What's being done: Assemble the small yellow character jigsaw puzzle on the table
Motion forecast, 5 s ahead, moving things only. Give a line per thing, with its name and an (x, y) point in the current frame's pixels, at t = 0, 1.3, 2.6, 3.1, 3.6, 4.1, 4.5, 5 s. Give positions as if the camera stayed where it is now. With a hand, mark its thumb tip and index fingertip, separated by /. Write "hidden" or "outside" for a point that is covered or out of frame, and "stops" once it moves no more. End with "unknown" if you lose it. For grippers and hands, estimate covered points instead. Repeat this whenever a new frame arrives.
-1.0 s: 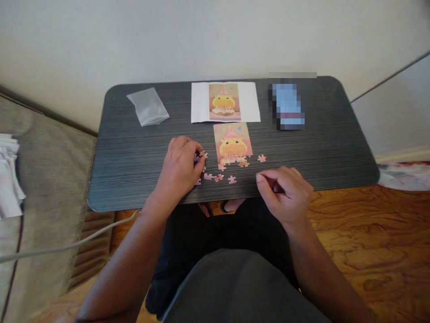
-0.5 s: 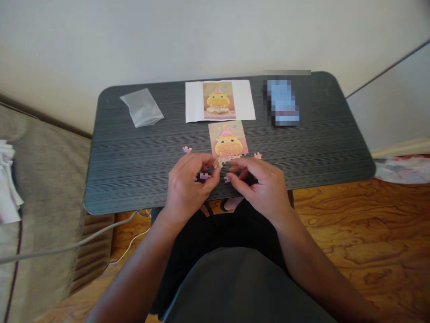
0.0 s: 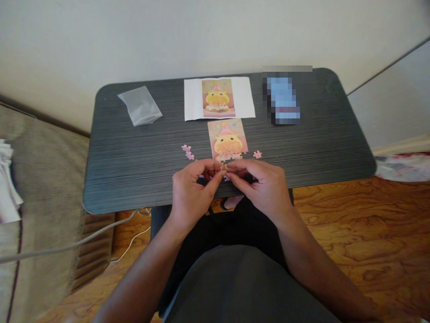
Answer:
orange-pink puzzle piece: (224, 168) (222, 164) (220, 163) (219, 162) (222, 163) (233, 175) (229, 177) (236, 174)
left hand: (223, 172)/(223, 168) (217, 176)/(222, 168) (216, 176)/(222, 166) (216, 175)/(221, 166) (215, 176)/(220, 164) (198, 185)/(200, 180) (209, 186)/(212, 177) (195, 167)/(201, 163)
right hand: (231, 176)/(228, 168) (230, 167)/(227, 166) (229, 166)/(226, 166) (229, 166)/(227, 165) (232, 168)/(229, 166) (242, 179)/(243, 176) (238, 182)/(237, 179) (246, 180)/(241, 178)

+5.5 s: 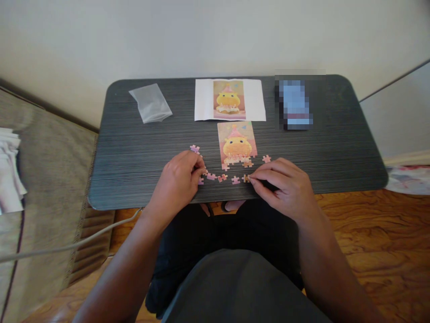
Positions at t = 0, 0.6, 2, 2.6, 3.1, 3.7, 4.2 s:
orange-pink puzzle piece: (204, 171) (204, 174) (231, 166) stops
left hand: (200, 169)/(203, 171) (196, 170)/(203, 175) (227, 177)/(230, 171) stops
right hand: (255, 181)/(251, 180) (255, 181)/(251, 180) (239, 168)/(237, 165) (238, 168)/(235, 164) (238, 169)/(235, 166) (237, 170)/(230, 168) (244, 173)/(232, 167)

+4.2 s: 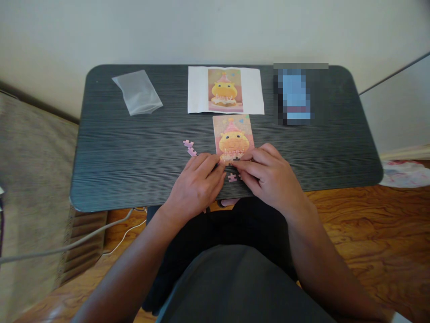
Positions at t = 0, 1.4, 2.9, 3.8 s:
left hand: (224, 176)/(228, 168) (218, 177)/(226, 169) (221, 178)/(228, 166) (219, 172)/(237, 160)
right hand: (241, 170)/(228, 164) (239, 170)/(229, 164) (236, 164)/(240, 164) (237, 161)/(240, 163)

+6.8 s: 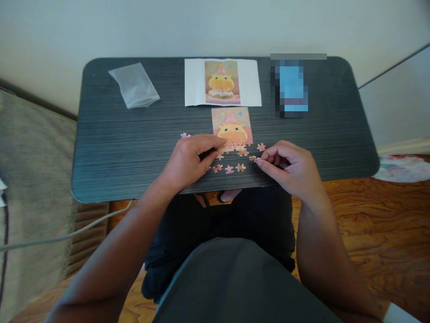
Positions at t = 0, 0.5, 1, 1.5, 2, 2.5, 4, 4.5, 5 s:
pink puzzle piece: hidden hidden (192, 171) (192, 171) (192, 171) (192, 171) (195, 154) stops
left hand: (218, 153)/(228, 145) (215, 147)/(225, 139) (190, 168)/(193, 161) (215, 173)/(212, 166) (189, 180)/(188, 166) (188, 173)/(190, 171) (193, 157)/(194, 156) stops
right hand: (259, 162)/(263, 165) (259, 164)/(263, 167) (264, 160)/(265, 161) (265, 160)/(267, 161) (264, 160)/(267, 161) (265, 160)/(266, 161) (260, 168)/(260, 168) (257, 173)/(256, 166) (262, 164)/(258, 164)

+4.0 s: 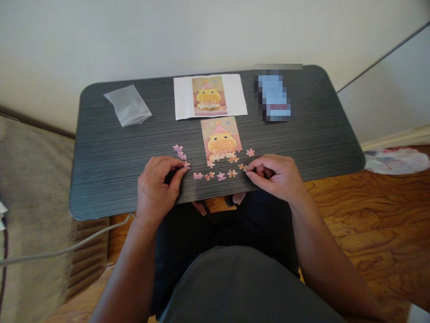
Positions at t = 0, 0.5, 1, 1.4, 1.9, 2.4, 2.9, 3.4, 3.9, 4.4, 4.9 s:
white sheet with reference picture: (210, 96) (210, 96) (210, 96) (210, 96) (197, 96) (197, 96) (205, 95) stops
left hand: (185, 168)/(186, 166) (186, 169)/(187, 166) (183, 169)/(185, 166) (191, 124)/(196, 104) (194, 111)/(198, 102) (214, 102)/(219, 88) (223, 103)/(225, 87) (191, 101)/(194, 95) (183, 146)/(185, 138) (183, 142)/(182, 142) (181, 144)/(183, 142)
right hand: (250, 174)/(250, 173) (248, 178)/(246, 172) (251, 170)/(248, 169) (252, 168)/(249, 168) (253, 169)/(249, 169) (254, 169)/(250, 169) (254, 167)/(250, 169) (256, 162)/(253, 165) (252, 154)/(252, 153) (251, 153)/(252, 150) (255, 151)/(254, 155)

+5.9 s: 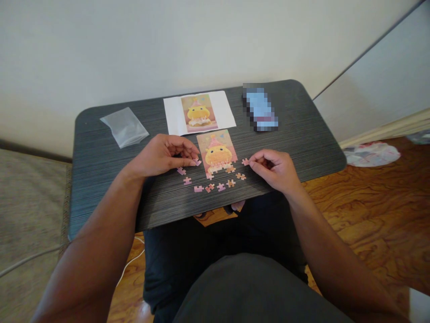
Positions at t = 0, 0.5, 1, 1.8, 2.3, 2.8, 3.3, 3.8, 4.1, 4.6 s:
orange-pink puzzle piece: (230, 183) (230, 183) (230, 183) (230, 183) (230, 183) (230, 183) (230, 183) (230, 181) (219, 178) (216, 174)
orange-pink puzzle piece: (241, 177) (241, 177) (240, 176) (239, 177) (229, 173) (223, 171) (240, 179) hidden hidden hidden
light pink puzzle piece: (198, 162) (196, 163) (196, 167) (196, 171) (213, 170) (211, 171) hidden hidden hidden hidden
left hand: (197, 164)/(200, 157) (196, 165)/(199, 158) (194, 171)/(197, 163) (198, 175)/(197, 171) (214, 174)/(214, 175) (216, 174)/(213, 176) (200, 165)/(204, 168) (202, 163)/(207, 165) stops
right hand: (251, 163)/(249, 166) (246, 181)/(243, 172) (245, 180)/(246, 175) (245, 180)/(245, 176) (233, 177)/(231, 172) (231, 175)/(230, 171) (247, 183)/(247, 180) (236, 184)/(236, 180) (226, 182)/(226, 179) (223, 176)/(223, 173)

